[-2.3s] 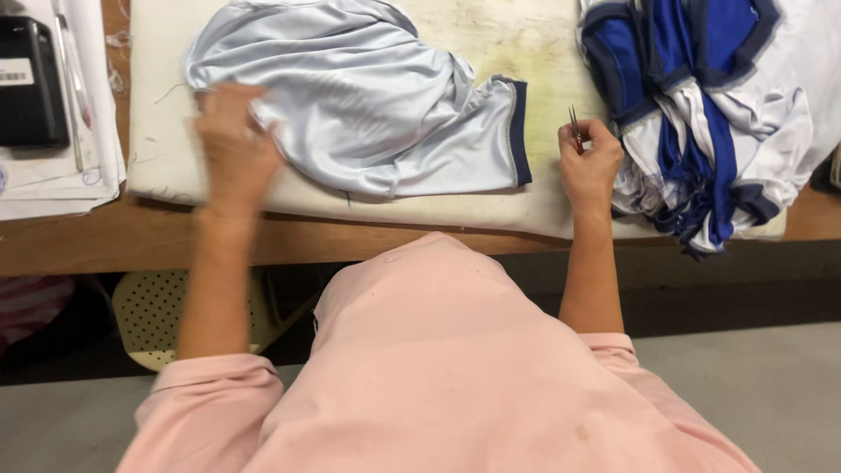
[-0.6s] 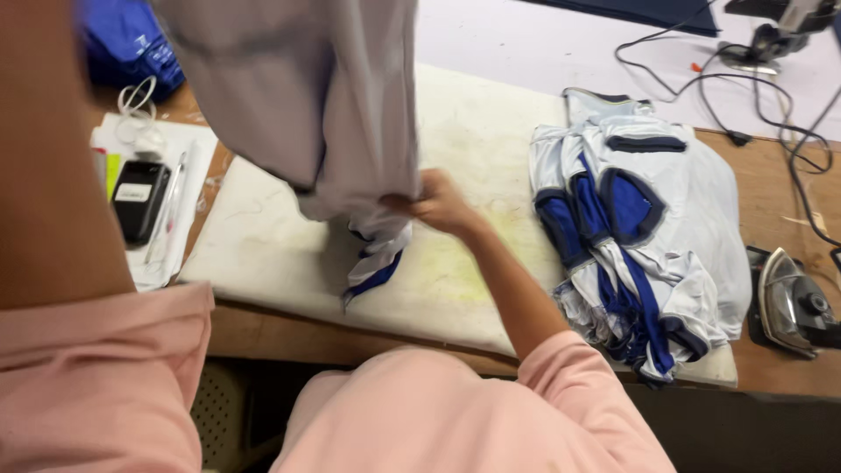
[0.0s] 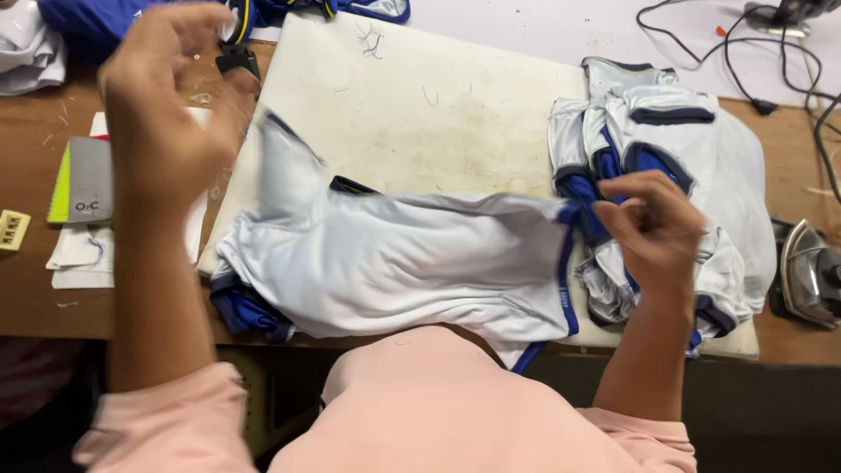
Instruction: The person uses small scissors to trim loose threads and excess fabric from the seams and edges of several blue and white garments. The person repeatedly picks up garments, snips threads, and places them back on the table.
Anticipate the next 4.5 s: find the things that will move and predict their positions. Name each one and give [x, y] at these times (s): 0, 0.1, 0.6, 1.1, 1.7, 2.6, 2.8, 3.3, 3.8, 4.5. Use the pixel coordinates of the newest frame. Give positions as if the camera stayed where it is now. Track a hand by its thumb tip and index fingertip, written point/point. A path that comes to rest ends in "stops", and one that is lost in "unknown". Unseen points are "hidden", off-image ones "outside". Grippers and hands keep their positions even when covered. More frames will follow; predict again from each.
pale jersey with blue trim: [401, 263] [401, 263] [401, 263] [401, 263] [378, 260] [509, 125] [369, 221] [405, 211] [396, 212] [376, 218]
small black thread snips: hidden hidden hidden hidden [540, 222] [512, 292] [504, 313] [445, 268] [451, 261] [451, 243]
left hand: [221, 86]/[221, 53] [259, 163]/[264, 135] [313, 238]/[315, 209] [385, 319]/[389, 290] [431, 230]/[442, 189] [225, 10]/outside [276, 121]/[258, 79] [375, 298]/[361, 272] [405, 267]/[401, 241] [404, 279]/[413, 267]
right hand: [616, 214]/[624, 205] [652, 254]/[661, 248] [667, 301]/[674, 286] [625, 288]/[621, 267] [520, 218]/[525, 220] [838, 219]/[822, 225] [510, 296]/[498, 292] [434, 280]/[436, 263] [429, 272]/[432, 251] [418, 245]/[419, 245]

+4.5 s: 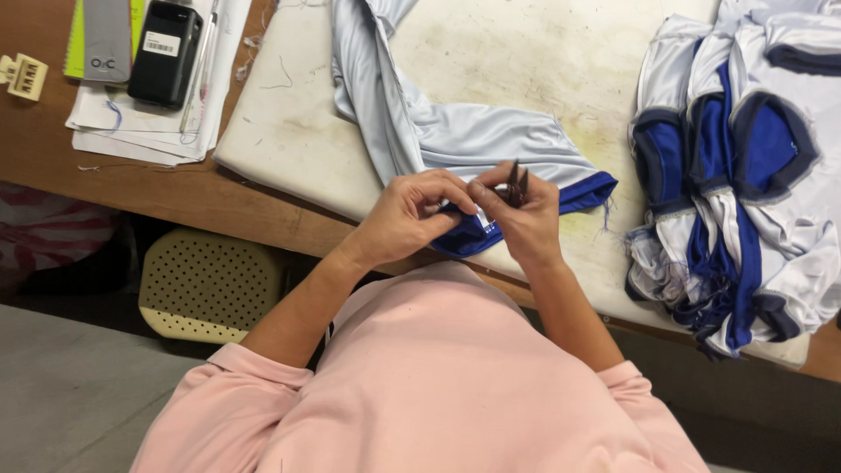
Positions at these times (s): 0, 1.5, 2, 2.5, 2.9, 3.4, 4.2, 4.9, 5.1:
pale jersey with blue trim: [440, 138] [442, 138] [441, 133] [438, 134] [438, 133] [438, 130] [436, 129] [439, 139] [435, 102]
small black thread snips: [516, 187] [486, 199] [484, 203] [482, 204] [482, 204] [482, 204] [481, 202] [521, 192] [531, 189]
left hand: [456, 216]/[470, 204] [451, 225]/[475, 185] [454, 219]/[473, 175] [450, 219]/[474, 176] [452, 219]/[477, 176] [450, 214]/[478, 172] [446, 211]/[477, 169] [479, 198]/[489, 175] [496, 168]/[500, 154]
right hand: [478, 181]/[479, 182] [490, 199]/[494, 211] [471, 207]/[485, 198] [468, 208]/[482, 199] [471, 207]/[482, 203] [474, 207]/[484, 204] [474, 206]/[487, 202] [473, 184]/[495, 176] [542, 165]/[559, 141]

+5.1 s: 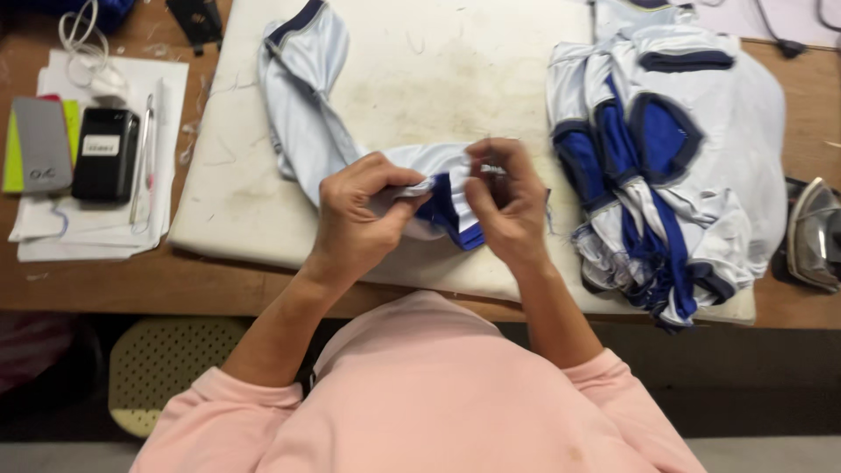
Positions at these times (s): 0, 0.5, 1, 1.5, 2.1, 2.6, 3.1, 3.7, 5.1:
pale jersey with blue trim: [348, 151] [370, 161] [371, 164] [370, 164] [371, 163] [370, 162] [371, 160] [383, 163] [374, 176]
small black thread snips: [456, 209] [480, 197] [445, 212] [438, 203] [442, 203] [442, 205] [447, 207] [490, 179] [494, 241]
left hand: [419, 197]/[418, 184] [413, 204]/[416, 191] [412, 210]/[408, 204] [411, 206]/[406, 202] [415, 206]/[410, 203] [415, 208]/[412, 204] [414, 208]/[411, 204] [401, 209]/[391, 205] [453, 249]/[458, 241]
right hand: [458, 186]/[468, 164] [458, 200]/[469, 192] [430, 212]/[447, 207] [427, 203]/[444, 203] [430, 204]/[446, 204] [431, 202]/[446, 208] [435, 206]/[450, 211] [474, 185]/[496, 179] [475, 241]/[472, 233]

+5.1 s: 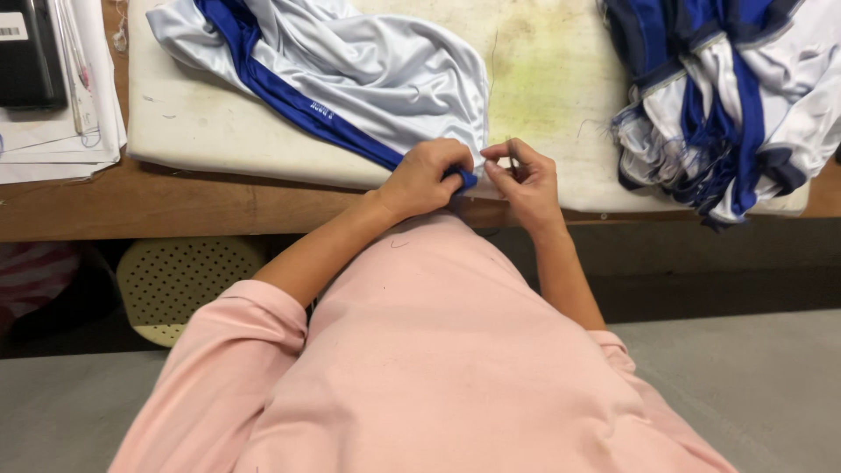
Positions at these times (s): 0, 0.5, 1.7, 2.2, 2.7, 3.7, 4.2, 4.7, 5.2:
pale jersey with blue trim: [361, 79] [308, 83] [286, 67] [269, 65] [254, 74] [302, 75] [271, 69] [264, 75] [259, 73]
small black thread snips: [513, 163] [481, 153] [454, 120] [444, 64] [423, 121] [450, 79] [442, 118] [457, 54] [460, 126]
left hand: [463, 175]/[469, 165] [430, 133]/[432, 130] [401, 109]/[402, 114] [385, 137]/[406, 117] [392, 135]/[404, 92] [337, 93]/[304, 20] [401, 149]/[403, 83] [375, 149]/[377, 98] [351, 155]/[378, 98]
right hand: [489, 163]/[486, 153] [441, 159]/[454, 152] [412, 107]/[416, 101] [425, 89]/[431, 77] [424, 113]/[430, 134] [436, 101]/[423, 101] [409, 122]/[410, 100] [430, 85]/[424, 90] [421, 105]/[427, 124]

